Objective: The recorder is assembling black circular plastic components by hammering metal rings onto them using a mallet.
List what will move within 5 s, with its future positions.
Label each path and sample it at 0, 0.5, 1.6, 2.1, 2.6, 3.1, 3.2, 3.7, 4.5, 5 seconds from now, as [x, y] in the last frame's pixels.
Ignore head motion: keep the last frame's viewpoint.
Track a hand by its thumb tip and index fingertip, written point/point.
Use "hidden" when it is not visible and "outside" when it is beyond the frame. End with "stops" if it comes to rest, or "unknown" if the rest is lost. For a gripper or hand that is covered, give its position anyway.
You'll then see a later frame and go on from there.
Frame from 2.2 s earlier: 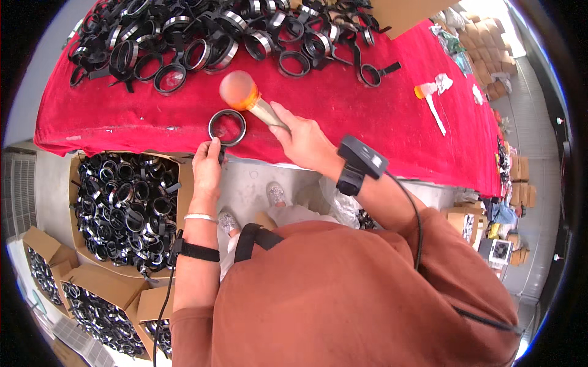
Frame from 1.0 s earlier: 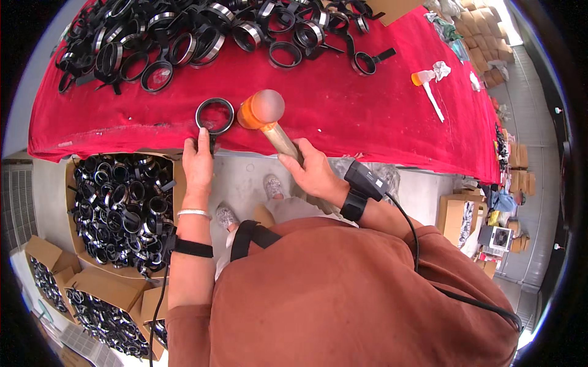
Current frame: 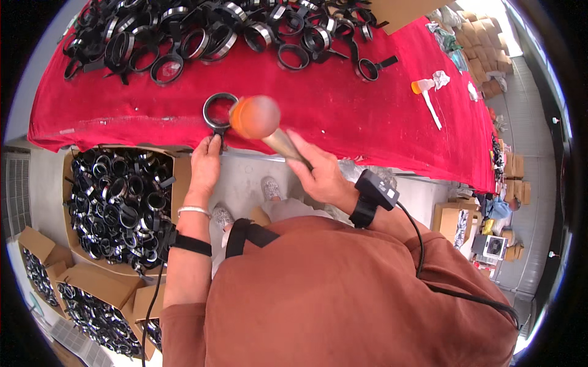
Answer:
orange mallet with wooden handle: [272, 135] [269, 92] [267, 113] [313, 105] [310, 103] [311, 103] [307, 101] [295, 87] [226, 108] [162, 181]
black plastic ring with metal band: [166, 69] [166, 69] [166, 69] [166, 69] [164, 63] [248, 114] [251, 112] [285, 114] [318, 67] [318, 67]
left hand: [213, 133]/[217, 141] [217, 137]/[222, 148] [217, 141]/[222, 150] [112, 171]/[100, 164] [154, 37]/[155, 37] [226, 148]/[228, 144] [235, 137]/[236, 140] [277, 140]/[270, 146] [186, 256]/[186, 260] [152, 228]/[167, 223]
right hand: [291, 161]/[290, 126] [289, 131]/[289, 96] [283, 136]/[280, 115] [319, 125]/[319, 110] [315, 124]/[316, 109] [316, 119]/[314, 108] [308, 119]/[306, 112] [294, 108]/[297, 107] [242, 138]/[242, 116] [164, 179]/[171, 182]

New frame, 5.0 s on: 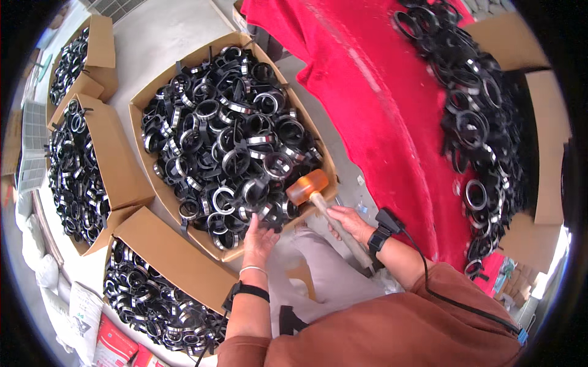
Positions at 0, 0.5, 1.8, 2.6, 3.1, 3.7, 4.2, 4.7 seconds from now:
orange mallet with wooden handle: [321, 204] [285, 176] [232, 111] [175, 108] [191, 108] [202, 72] [222, 59] [197, 47]
black plastic ring with metal band: [224, 199] [230, 175] [186, 138] [148, 141] [150, 119] [154, 107] stops
left hand: [254, 214]/[263, 219] [225, 188]/[235, 190] [200, 139]/[171, 134] [143, 133]/[127, 148] [156, 127]/[144, 121] [168, 112]/[148, 99] [160, 121]/[142, 113] [183, 203]/[166, 191]
right hand: [329, 209]/[326, 213] [295, 187]/[288, 181] [234, 119]/[234, 125] [174, 114]/[177, 122] [190, 114]/[195, 120] [204, 73]/[209, 81] [218, 65]/[220, 67] [198, 55]/[202, 47]

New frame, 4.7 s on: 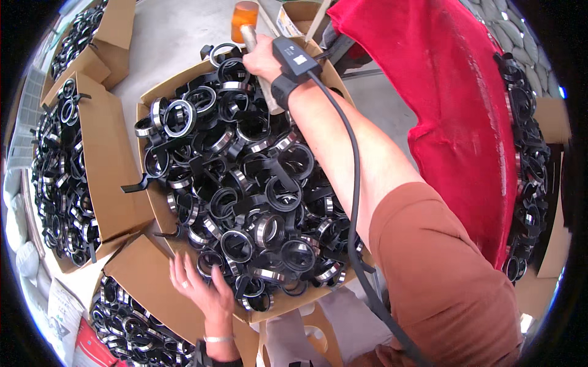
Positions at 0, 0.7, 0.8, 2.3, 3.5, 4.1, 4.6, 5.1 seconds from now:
orange mallet with wooden handle: [251, 41] [234, 52] [233, 49] [341, 223] [400, 200] [415, 289] [387, 254] [412, 360]
left hand: [212, 268]/[188, 252] [223, 300]/[198, 287] [227, 300]/[199, 286] [285, 259]/[271, 232] [370, 274]/[363, 260] [330, 316]/[323, 307] [303, 349]/[295, 337] [310, 355]/[306, 342]
right hand: [251, 53]/[257, 43] [270, 88]/[249, 63] [270, 88]/[252, 61] [355, 255]/[359, 226] [394, 236]/[405, 212] [414, 315]/[424, 293] [383, 284]/[387, 267] outside

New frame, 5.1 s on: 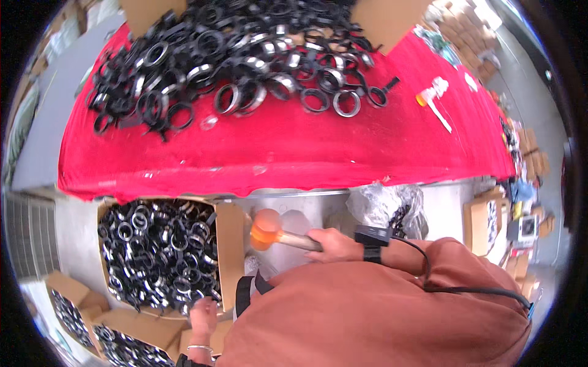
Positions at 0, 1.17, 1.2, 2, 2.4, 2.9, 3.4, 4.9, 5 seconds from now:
orange mallet with wooden handle: [287, 238] [393, 168] [393, 168] [331, 158] [339, 150] [313, 128] [308, 150] [316, 132] [303, 124]
black plastic ring with metal band: [346, 103] [337, 106] [340, 106] [269, 167] [274, 164] [277, 166] [277, 165] [273, 161] [275, 160]
left hand: [215, 304]/[209, 299] [349, 92]/[348, 93] [348, 90]/[347, 91] [280, 182]/[264, 192] [270, 173]/[276, 190] [273, 176]/[275, 188] [272, 173]/[277, 185] [263, 169]/[266, 181] [264, 169]/[268, 180]
right hand: [310, 256]/[310, 242] [396, 185]/[398, 184] [396, 184]/[398, 183] [343, 181]/[342, 176] [349, 181]/[349, 151] [321, 166]/[325, 124] [325, 176]/[324, 149] [329, 172]/[329, 143] [318, 152]/[319, 125]

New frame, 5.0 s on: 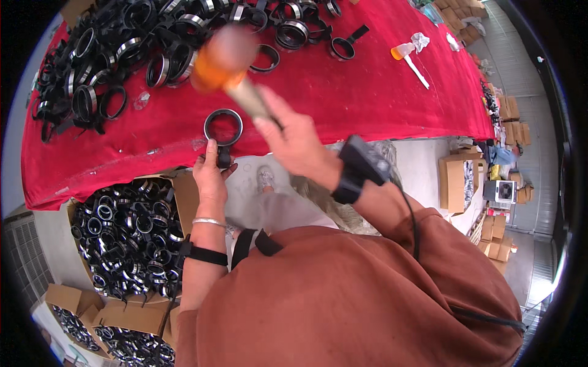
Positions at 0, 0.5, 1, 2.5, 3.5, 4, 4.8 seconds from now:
orange mallet with wooden handle: [242, 88] [263, 134] [279, 126] [225, 143] [165, 135] [182, 99] [135, 107]
black plastic ring with metal band: [84, 104] [84, 104] [84, 104] [182, 143] [191, 144] [188, 140] [186, 141]
left hand: [211, 141]/[218, 151] [212, 143]/[217, 154] [100, 192]/[93, 192] [190, 166]/[189, 167] [180, 158]/[193, 169] [177, 155]/[188, 162] [177, 155]/[187, 161]
right hand: [261, 120]/[263, 87] [282, 156]/[280, 129] [290, 148]/[287, 130] [244, 174]/[244, 149] [200, 166]/[188, 120] [210, 130]/[199, 83] [181, 140]/[167, 104]

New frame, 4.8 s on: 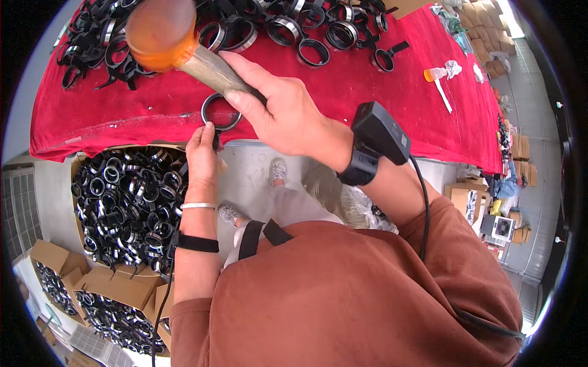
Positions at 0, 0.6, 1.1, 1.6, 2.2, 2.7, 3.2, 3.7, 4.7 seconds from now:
orange mallet with wooden handle: [193, 57] [272, 117] [278, 135] [294, 121] [294, 121] [295, 116] [262, 116] [253, 115] [220, 59]
black plastic ring with metal band: [155, 58] [155, 58] [155, 58] [155, 58] [155, 58] [197, 98] [207, 108] stops
left hand: [210, 123]/[219, 132] [212, 119]/[218, 129] [214, 117]/[213, 131] [205, 135]/[207, 143] [120, 77]/[122, 65] [191, 130]/[196, 152] [198, 122]/[207, 130] [198, 123]/[210, 135] [195, 121]/[203, 131]
right hand: [234, 103]/[227, 63] [286, 144]/[286, 120] [286, 157]/[288, 130] [305, 146]/[302, 129] [305, 144]/[301, 128] [304, 139]/[299, 128] [277, 147]/[278, 127] [278, 153]/[275, 127] [246, 87]/[247, 63]

